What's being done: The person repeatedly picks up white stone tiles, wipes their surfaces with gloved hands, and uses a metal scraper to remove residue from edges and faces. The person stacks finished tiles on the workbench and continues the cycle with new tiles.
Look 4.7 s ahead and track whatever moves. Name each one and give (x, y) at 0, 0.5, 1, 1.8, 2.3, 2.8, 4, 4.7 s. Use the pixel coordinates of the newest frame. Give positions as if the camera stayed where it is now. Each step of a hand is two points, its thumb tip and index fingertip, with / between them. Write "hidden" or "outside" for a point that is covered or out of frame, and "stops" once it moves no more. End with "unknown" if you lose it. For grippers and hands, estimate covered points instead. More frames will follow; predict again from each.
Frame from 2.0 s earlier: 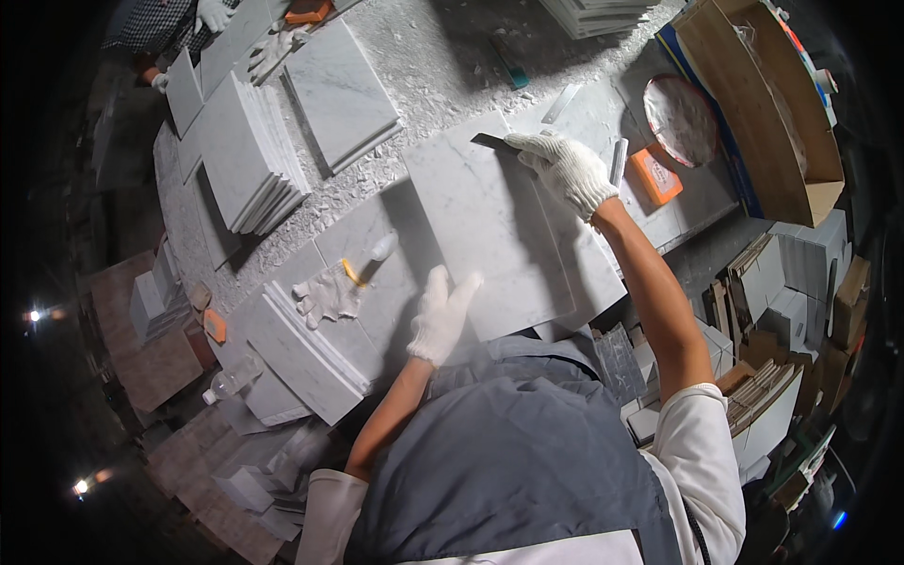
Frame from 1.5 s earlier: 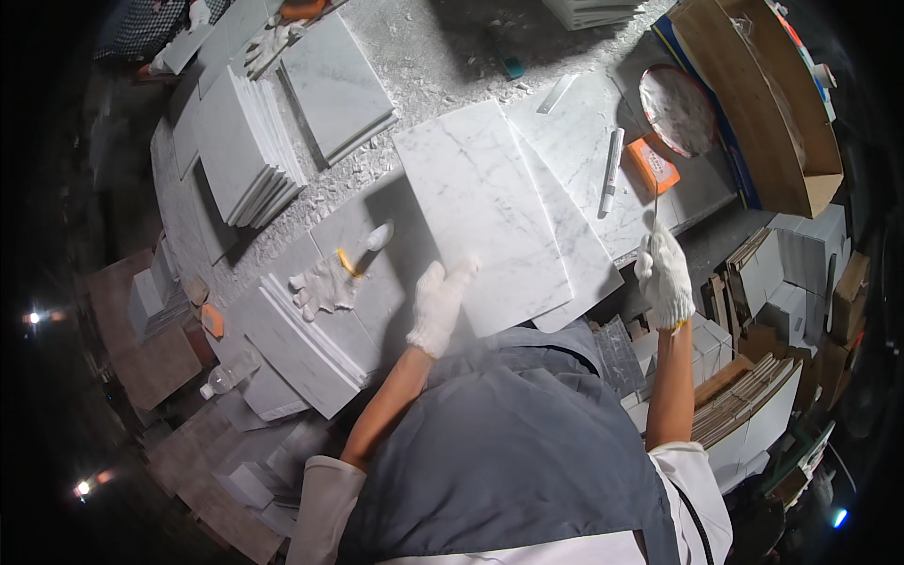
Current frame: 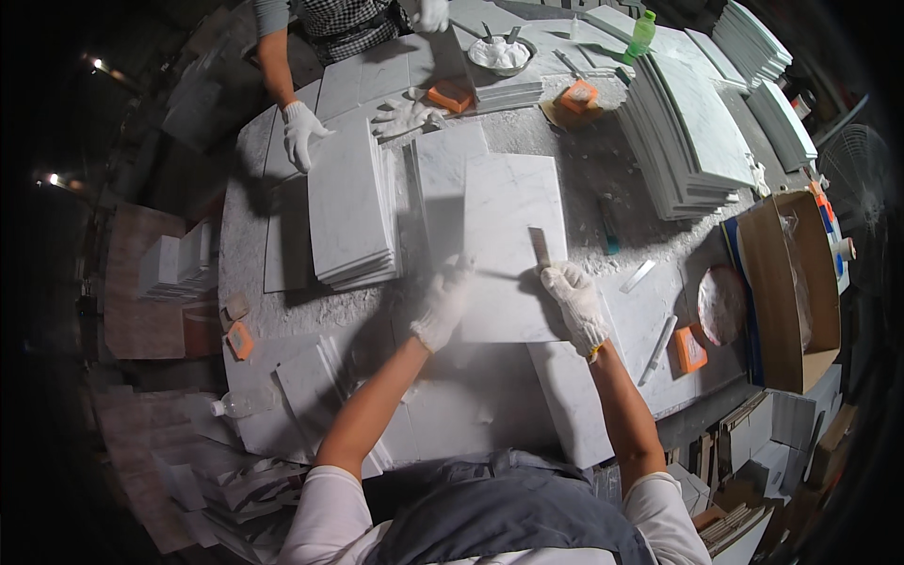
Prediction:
metal scraper: (540, 247) (570, 190) (551, 187) (507, 174) (348, 188) (615, 257) (676, 436) (680, 427)
white marble tile: (514, 247) (555, 188) (532, 186) (478, 179) (342, 199) (338, 203) (352, 207) (352, 207)
left hand: (468, 260)/(461, 258) (505, 255)/(495, 231) (471, 243)/(474, 232) (438, 236)/(435, 236) (318, 226)/(323, 228) (315, 239)/(309, 237) (603, 325)/(604, 275) (588, 346)/(595, 317)
right hand: (545, 267)/(531, 272) (576, 203)/(573, 208) (559, 199)/(556, 203) (514, 193)/(511, 198) (362, 203)/(369, 207) (620, 279)/(616, 276) (665, 454)/(662, 451) (670, 443)/(666, 439)

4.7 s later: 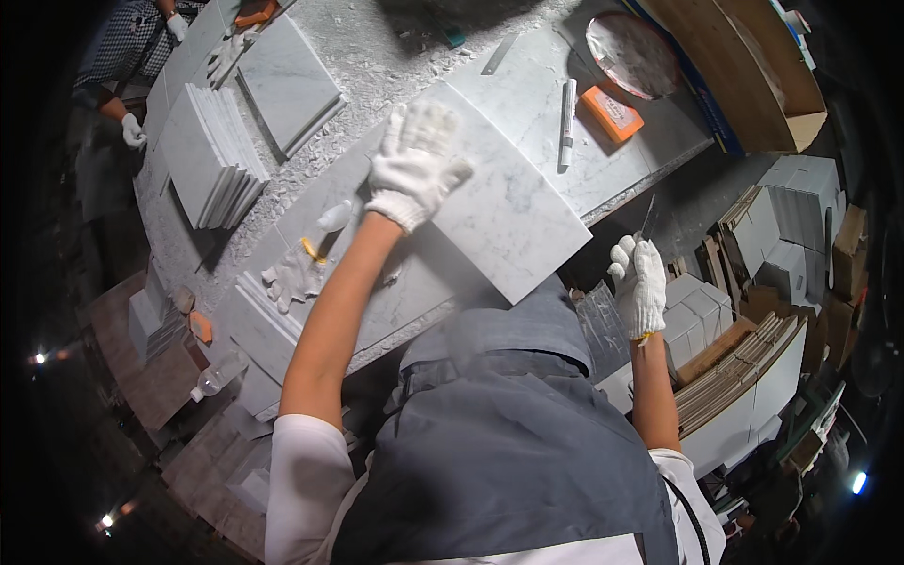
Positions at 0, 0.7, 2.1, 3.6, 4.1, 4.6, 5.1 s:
metal scraper: (647, 218) (644, 209) (607, 199) (525, 239) (525, 226) (451, 170) (471, 109)
white marble tile: (487, 195) (487, 195) (474, 190) (460, 210) (458, 212) (379, 161) (239, 170)
left hand: (465, 148)/(452, 111) (474, 298)/(477, 296) (505, 267)/(479, 278) (458, 240)/(461, 246) (426, 242)/(452, 234) (346, 201)/(365, 195) (224, 213)/(233, 207)
right hand: (642, 241)/(635, 236) (638, 232)/(629, 228) (604, 227)/(599, 223) (547, 261)/(549, 252) (535, 254)/(525, 265) (460, 202)/(456, 203) (483, 136)/(484, 122)

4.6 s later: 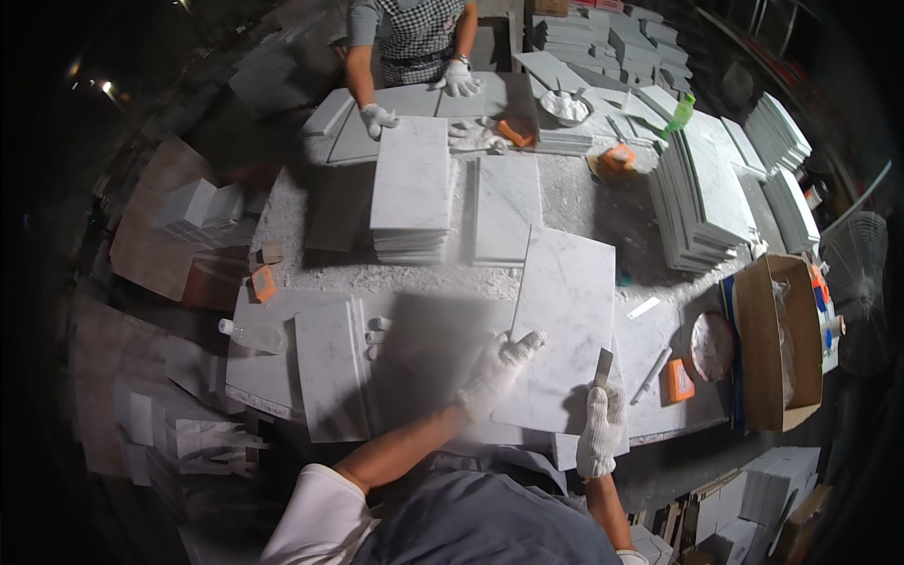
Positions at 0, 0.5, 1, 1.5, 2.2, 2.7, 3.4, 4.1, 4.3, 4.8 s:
metal scraper: (603, 369) (616, 335) (603, 373) (602, 371) (648, 425) (676, 458) (637, 432) (646, 432) (706, 389) (708, 377)
white marble tile: (561, 332) (445, 238) (411, 184) stops
white marble tile: (568, 449) (568, 449) (568, 449) (568, 449) (568, 449) (568, 449) (595, 393) (571, 397) (572, 397) (581, 404)
left hand: (533, 341)/(529, 342) (405, 251)/(410, 253) (388, 183)/(389, 193) (380, 138)/(360, 139) (581, 410)/(594, 379) (586, 493)/(617, 471) (543, 479)/(555, 464) (541, 413)/(513, 409) (534, 412)/(510, 410) (536, 406)/(530, 418)
right hand: (599, 389)/(590, 388) (615, 357)/(617, 348) (608, 391)/(612, 388) (604, 390)/(608, 383) (662, 465)/(660, 463) (661, 473)/(659, 470) (630, 449)/(632, 443) (639, 452)/(640, 446) (705, 404)/(711, 396) (714, 389)/(723, 383)

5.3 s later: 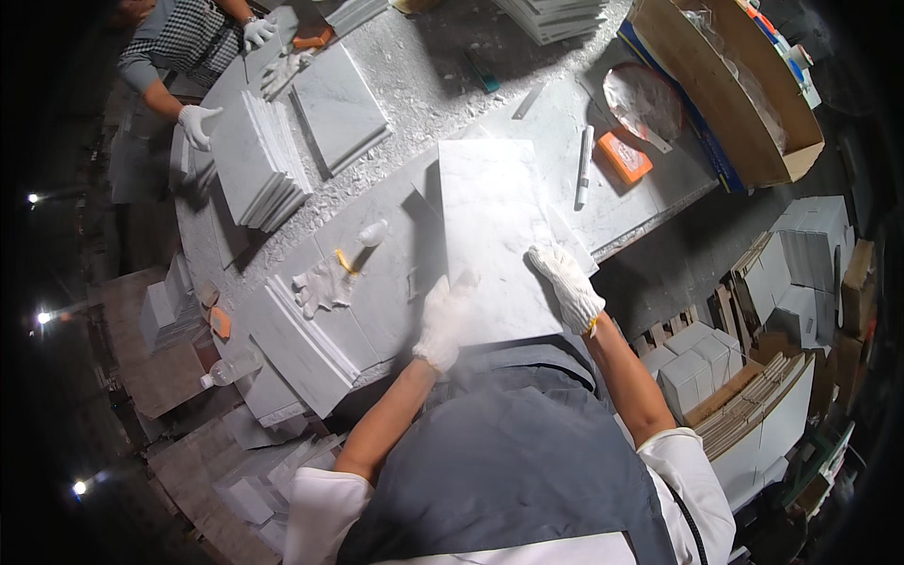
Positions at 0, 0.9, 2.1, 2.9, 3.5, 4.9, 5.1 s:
white marble tile: (497, 240) (413, 184) (350, 124) (320, 109) (321, 109) (371, 94) (369, 98)
left hand: (467, 275)/(473, 278) (403, 258)/(401, 264) (323, 262)/(323, 248) (343, 251)/(342, 238) (356, 247)/(354, 233) (272, 129)/(256, 121) (272, 131)/(258, 125)
right hand: (534, 253)/(528, 261) (466, 200)/(467, 204) (388, 132)/(374, 130) (340, 99)/(329, 100) (328, 97)/(331, 101) (392, 77)/(392, 85) (389, 86)/(387, 93)

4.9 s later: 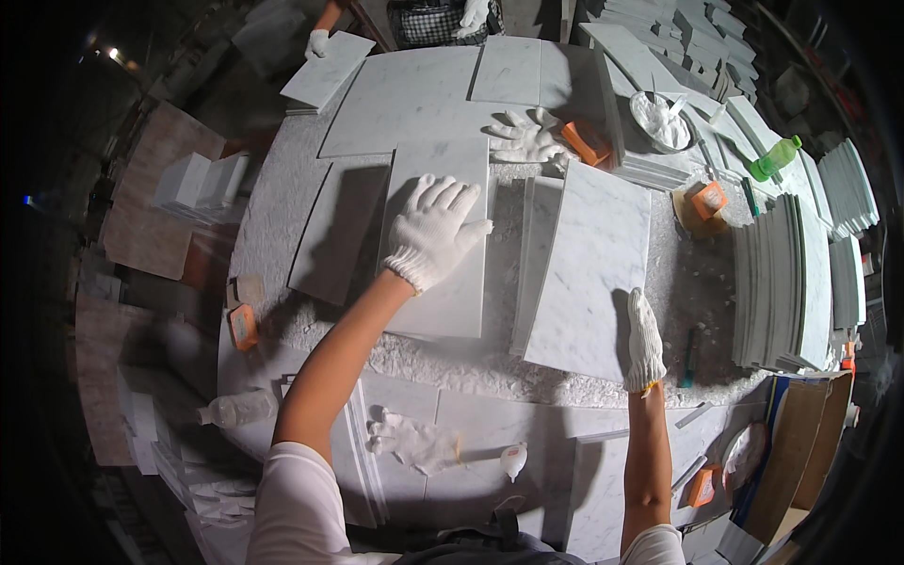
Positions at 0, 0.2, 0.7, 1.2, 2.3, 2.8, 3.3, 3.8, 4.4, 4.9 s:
white marble tile: (590, 271) (587, 275) (554, 256) (480, 203) (432, 236) stops
left hand: (486, 231)/(470, 191) (486, 234)/(470, 198) (459, 305)/(467, 290) (421, 381)/(433, 369) (455, 453)/(460, 436) (532, 539)/(544, 521) outside outside outside outside
right hand: (634, 298)/(620, 293) (624, 305)/(613, 302) (594, 279)/(581, 281) (528, 205)/(508, 211) (646, 438)/(655, 420) (599, 513)/(613, 496) (589, 505)/(609, 479) (575, 449)/(600, 412) (600, 478)/(626, 447) (605, 559)/(625, 543)

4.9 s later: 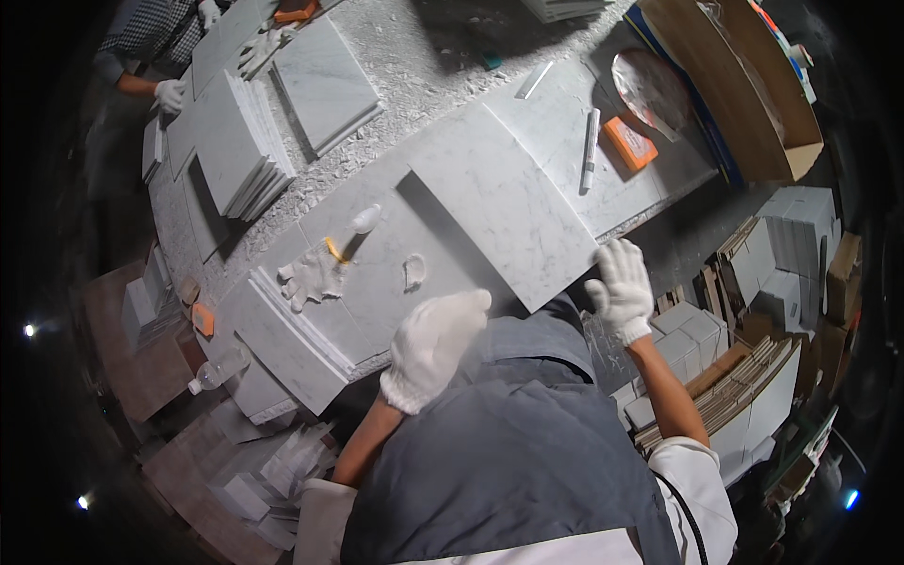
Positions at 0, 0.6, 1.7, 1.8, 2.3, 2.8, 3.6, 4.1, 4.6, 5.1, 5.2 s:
white marble tile: (503, 205) (503, 205) (503, 205) (503, 205) (503, 205) (505, 207) (496, 225) (487, 219) (410, 150) (263, 127) (248, 124)
left hand: (477, 321)/(479, 303) (541, 226)/(531, 184) (463, 288)/(476, 291) (462, 292)/(473, 293) (489, 290)/(489, 283) (504, 293)/(501, 285) (478, 276)/(486, 273) (477, 276)/(483, 273) (403, 232)/(414, 228) (349, 252)/(360, 246) (354, 255)/(370, 248)
right hand: (585, 284)/(599, 256) (626, 306)/(631, 290) (468, 196)/(470, 160) (492, 255)/(490, 218) (615, 292)/(621, 270) (601, 271)/(605, 246) (589, 287)/(582, 273) (540, 263)/(539, 263) (473, 189)/(470, 188) (284, 118)/(294, 131) (265, 117)/(274, 128)

